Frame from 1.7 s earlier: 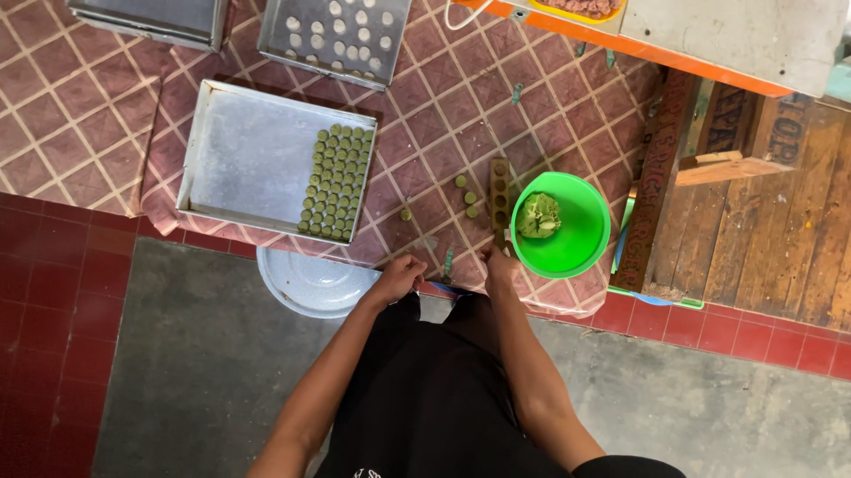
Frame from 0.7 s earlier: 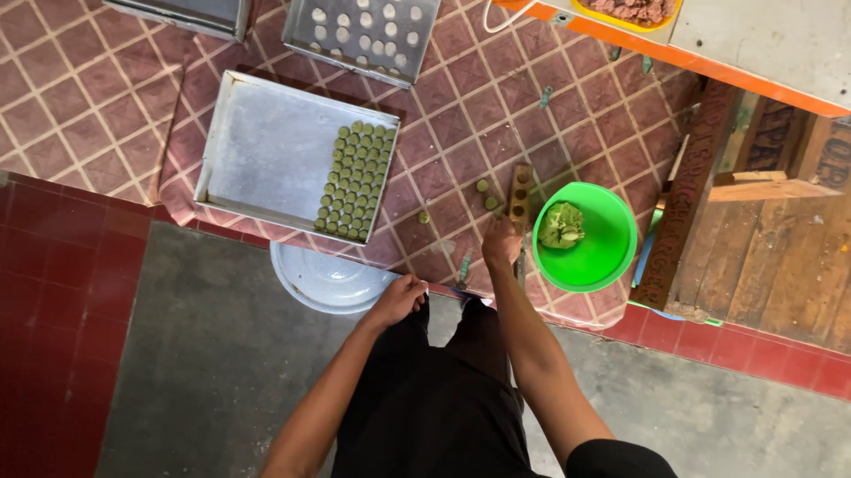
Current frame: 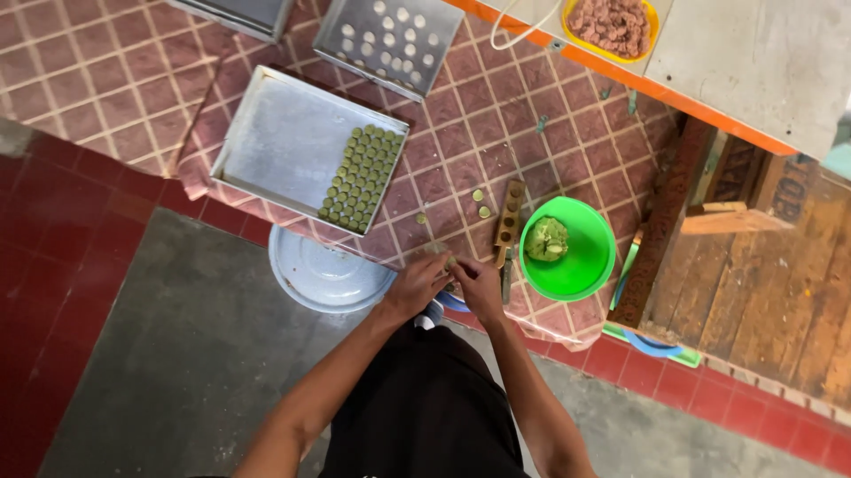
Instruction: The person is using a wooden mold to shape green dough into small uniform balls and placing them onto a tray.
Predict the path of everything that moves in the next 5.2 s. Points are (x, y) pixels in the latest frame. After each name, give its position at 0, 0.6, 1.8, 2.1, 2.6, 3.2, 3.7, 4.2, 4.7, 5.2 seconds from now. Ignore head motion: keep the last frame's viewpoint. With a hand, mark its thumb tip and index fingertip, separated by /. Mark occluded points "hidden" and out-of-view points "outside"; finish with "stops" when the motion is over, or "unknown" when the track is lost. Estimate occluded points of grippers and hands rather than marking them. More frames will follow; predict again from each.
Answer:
small molded green dough ball: (451, 263) (428, 269) (356, 131) (358, 133) (352, 134) (351, 125) stops
small molded green dough ball: (484, 211) (484, 211) (484, 211) (484, 211) (484, 211) (484, 211) (464, 224) (440, 239) (421, 248) (354, 225)
left hand: (451, 279)/(449, 251) (426, 281)/(420, 272) (359, 135)/(356, 128) (350, 133)/(357, 125) (346, 142)/(354, 129) (334, 170)/(340, 157) (396, 251)/(401, 238) (435, 258)/(426, 228) (425, 261)/(425, 241) (362, 235)/(359, 217)
right hand: (451, 266)/(450, 259) (432, 271)/(430, 258) (450, 237)/(457, 230) (464, 249)/(466, 234) (469, 249)/(473, 237) (474, 243)/(485, 240) (466, 225)/(475, 218) (448, 241)/(444, 240) (433, 248)/(428, 243) (407, 238)/(411, 219)

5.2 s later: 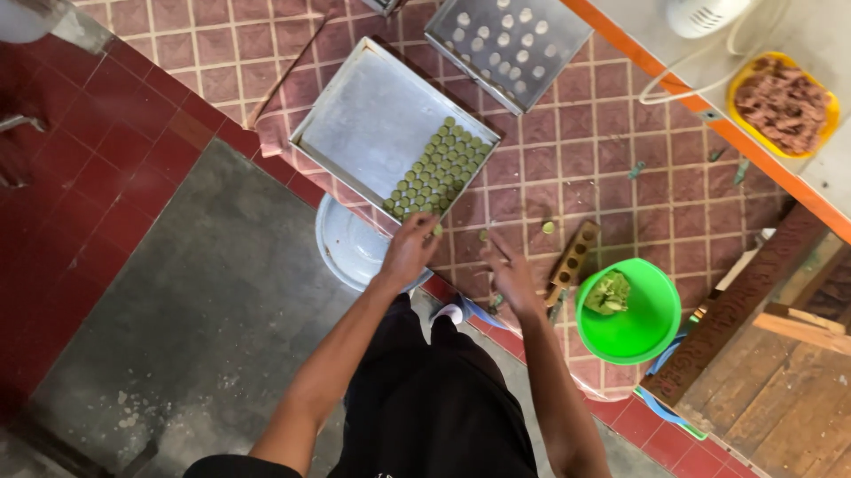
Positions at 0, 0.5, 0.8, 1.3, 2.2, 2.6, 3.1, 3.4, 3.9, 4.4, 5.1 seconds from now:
small molded green dough ball: (437, 230) (383, 179) stops
small molded green dough ball: (484, 235) (484, 235) (484, 235) (484, 235) (484, 235) (482, 227) (465, 227) (445, 214) (399, 183) hidden hidden
left hand: (438, 238)/(439, 218) (380, 190)/(388, 176) (375, 192)/(389, 178) (384, 188)/(387, 185) (384, 187)/(383, 181) (448, 233)/(452, 226) (463, 249)/(465, 221) (444, 226)/(445, 210) (402, 193)/(401, 178) (394, 176)/(401, 167) (389, 188)/(397, 175)
right hand: (483, 253)/(489, 232) (519, 252)/(521, 242) (519, 253)/(522, 244) (515, 255)/(522, 245) (513, 249)/(523, 239) (475, 234)/(486, 223) (465, 236)/(469, 221) (447, 225)/(447, 206) (460, 208)/(460, 188) (493, 214)/(503, 199) (502, 212)/(509, 196)

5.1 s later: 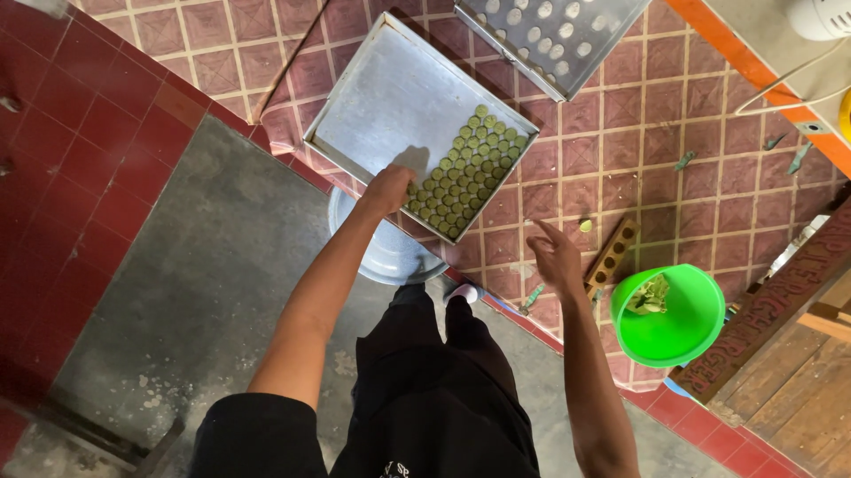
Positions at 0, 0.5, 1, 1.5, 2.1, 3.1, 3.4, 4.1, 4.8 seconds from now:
small molded green dough ball: (585, 226) (578, 227) (577, 232) (562, 236) (521, 240) (406, 170) stops
left hand: (402, 197)/(411, 183) (389, 195)/(399, 184) (434, 242)/(440, 229) (480, 272)/(483, 259) (490, 275)/(494, 248) (404, 180)/(410, 161) (395, 176)/(417, 164) (397, 181)/(415, 168) (399, 170)/(408, 165)
right hand: (529, 239)/(536, 218) (566, 237)/(578, 227) (569, 229)/(573, 226) (552, 239)/(564, 226) (529, 243)/(522, 239) (523, 249)/(520, 240) (531, 255)/(530, 246) (535, 261)/(533, 248) (541, 273)/(537, 263)

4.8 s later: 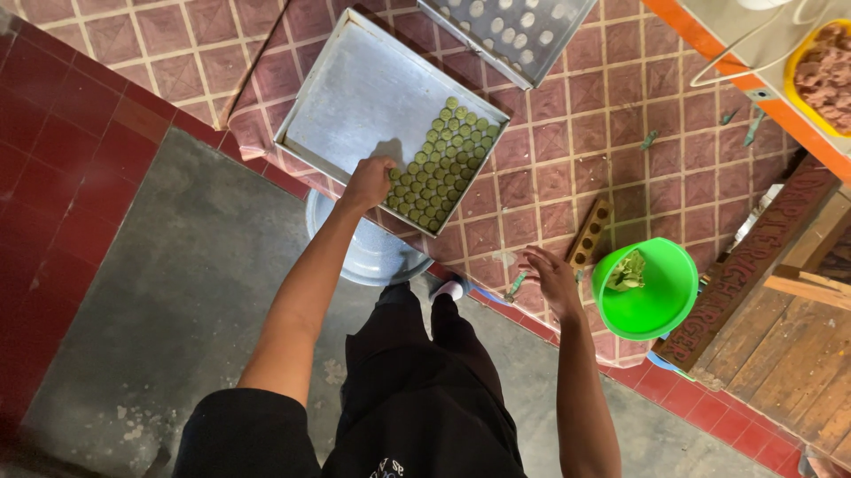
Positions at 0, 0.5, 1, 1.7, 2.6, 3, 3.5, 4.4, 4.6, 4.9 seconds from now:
wooden mold with round cavities: (589, 235) (589, 235) (589, 235) (597, 237) (576, 242) (587, 251) (616, 264) (626, 268) (628, 269) (631, 262)
small molded green dough ball: (394, 173) (415, 178) (440, 184) stops
left hand: (385, 169)/(394, 163) (379, 188)/(380, 161) (515, 263)/(519, 255) (604, 284)/(590, 263) (570, 285)/(567, 285) (583, 302)/(579, 295) (609, 321)/(609, 308) (613, 321)/(618, 307) (621, 324)/(623, 302) (625, 319)/(627, 290)
right hand: (532, 257)/(527, 247) (554, 278)/(548, 269) (629, 314)/(628, 308) (640, 288)/(658, 277) (655, 287)/(661, 278) (651, 289)/(663, 291) (680, 306)/(671, 296) (656, 325)/(667, 315) (646, 327)/(653, 311) (650, 327)/(653, 300)

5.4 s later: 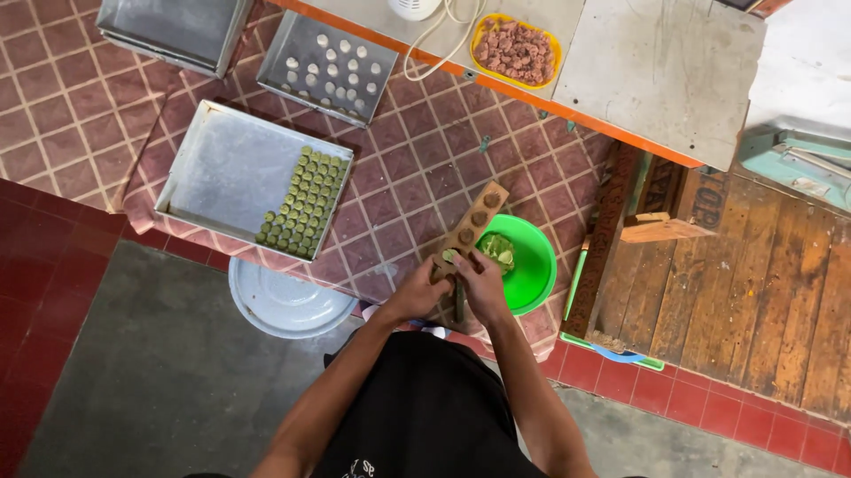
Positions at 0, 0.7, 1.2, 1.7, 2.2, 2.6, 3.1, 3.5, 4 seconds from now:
wooden mold with round cavities: (469, 230) (470, 222) (482, 223) (479, 220) (443, 214) (428, 225) (432, 227) stops
pinch of green dough: (449, 256) (450, 256) (456, 254) (463, 251) (428, 249) (414, 259) stops
left hand: (448, 280)/(451, 258) (448, 254)/(461, 247) (456, 254)/(467, 253) (447, 250)/(460, 259) (421, 246)/(432, 253) (409, 256)/(421, 249) (413, 257)/(423, 260) stops
right hand: (460, 255)/(455, 245) (459, 257)/(456, 240) (467, 248)/(461, 242) (463, 260)/(459, 246) (517, 258)/(520, 251) (496, 259)/(503, 253) (496, 268)/(505, 256) (495, 265)/(500, 252) (498, 265)/(498, 255)

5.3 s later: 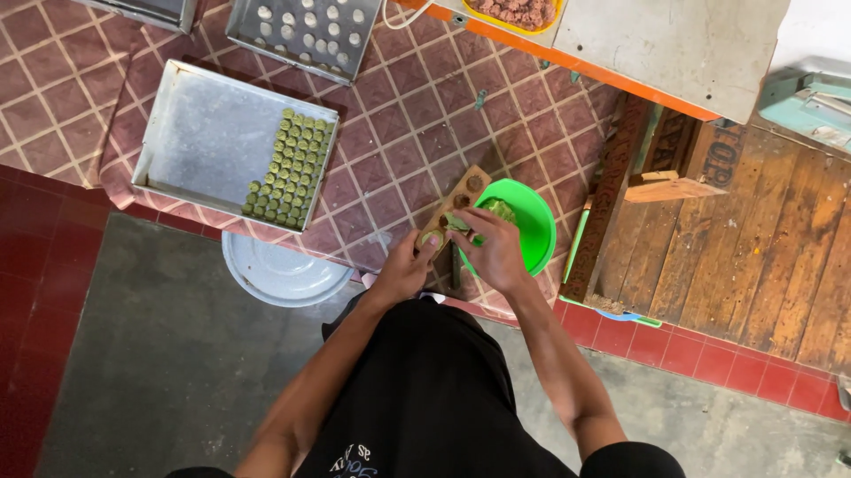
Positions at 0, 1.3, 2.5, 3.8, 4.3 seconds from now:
wooden mold with round cavities: (452, 211) (467, 216) (480, 220) (484, 229) (467, 222)
pinch of green dough: (431, 240) (443, 245) (451, 248) (457, 254) (442, 248)
pinch of green dough: (455, 222) (458, 228) (473, 225) (476, 239) (459, 231)
left hand: (435, 237)/(435, 242) (461, 258)/(440, 246) (475, 265)/(442, 249) (485, 269)/(460, 247) (461, 252)/(443, 246)
right hand: (450, 235)/(454, 209) (463, 219)/(459, 212) (466, 224)/(468, 224) (479, 231)/(477, 221) (518, 225)/(521, 217)

